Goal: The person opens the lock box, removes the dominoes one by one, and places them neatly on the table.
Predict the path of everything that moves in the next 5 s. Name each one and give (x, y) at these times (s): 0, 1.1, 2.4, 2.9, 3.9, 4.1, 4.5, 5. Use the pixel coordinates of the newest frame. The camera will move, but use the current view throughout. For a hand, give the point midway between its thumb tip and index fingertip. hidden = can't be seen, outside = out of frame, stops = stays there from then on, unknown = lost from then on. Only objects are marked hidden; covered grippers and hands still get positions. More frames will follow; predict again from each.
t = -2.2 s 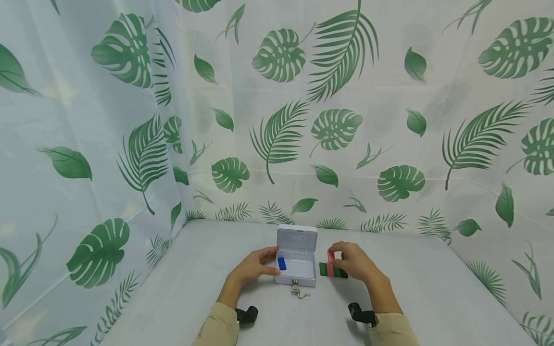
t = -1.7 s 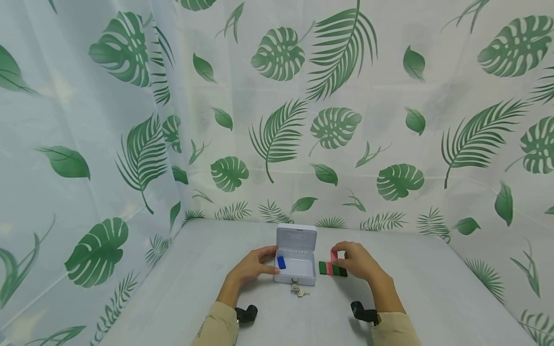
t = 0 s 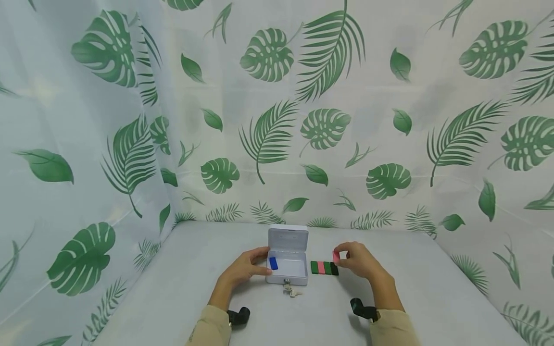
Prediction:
pink domino: (336, 257) (340, 262) (341, 268) stops
right hand: (344, 258) (348, 262) (349, 267) (349, 269) (348, 268) (348, 268) (349, 265) (338, 251)

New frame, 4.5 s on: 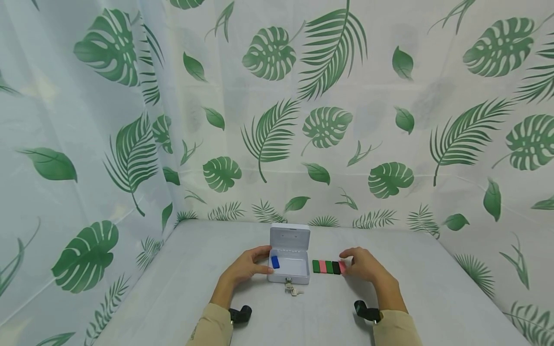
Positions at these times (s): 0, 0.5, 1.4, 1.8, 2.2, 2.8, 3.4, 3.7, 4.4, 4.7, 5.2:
right hand: (350, 264) (340, 250) (326, 247) (323, 247) (318, 248) (309, 250) (302, 250) (299, 253) (291, 259) (288, 259) (286, 260)

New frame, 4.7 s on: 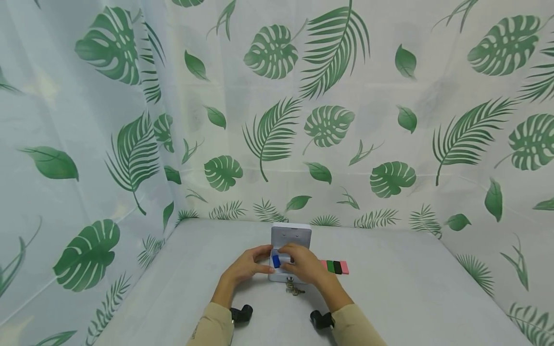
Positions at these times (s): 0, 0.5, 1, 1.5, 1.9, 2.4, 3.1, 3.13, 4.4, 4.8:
blue domino: (276, 260) (276, 260) (276, 260) (276, 261) (278, 262) (280, 263) (281, 263) (281, 263) (297, 253) (302, 253)
right hand: (289, 259) (287, 259) (285, 259) (284, 261) (285, 263) (286, 266) (288, 264) (289, 264) (304, 254) (308, 253)

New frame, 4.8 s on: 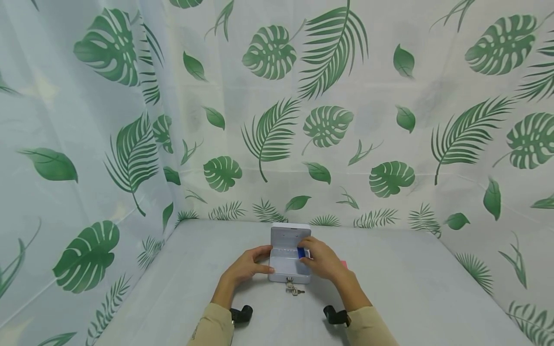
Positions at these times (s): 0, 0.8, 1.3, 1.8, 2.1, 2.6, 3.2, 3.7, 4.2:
blue domino: (301, 253) (309, 252) (314, 252) (321, 252) (325, 253) (329, 253) (334, 254) (341, 256) (346, 259)
right hand: (308, 253) (316, 253) (321, 253) (328, 253) (331, 254) (335, 254) (341, 255) (347, 257) (353, 260)

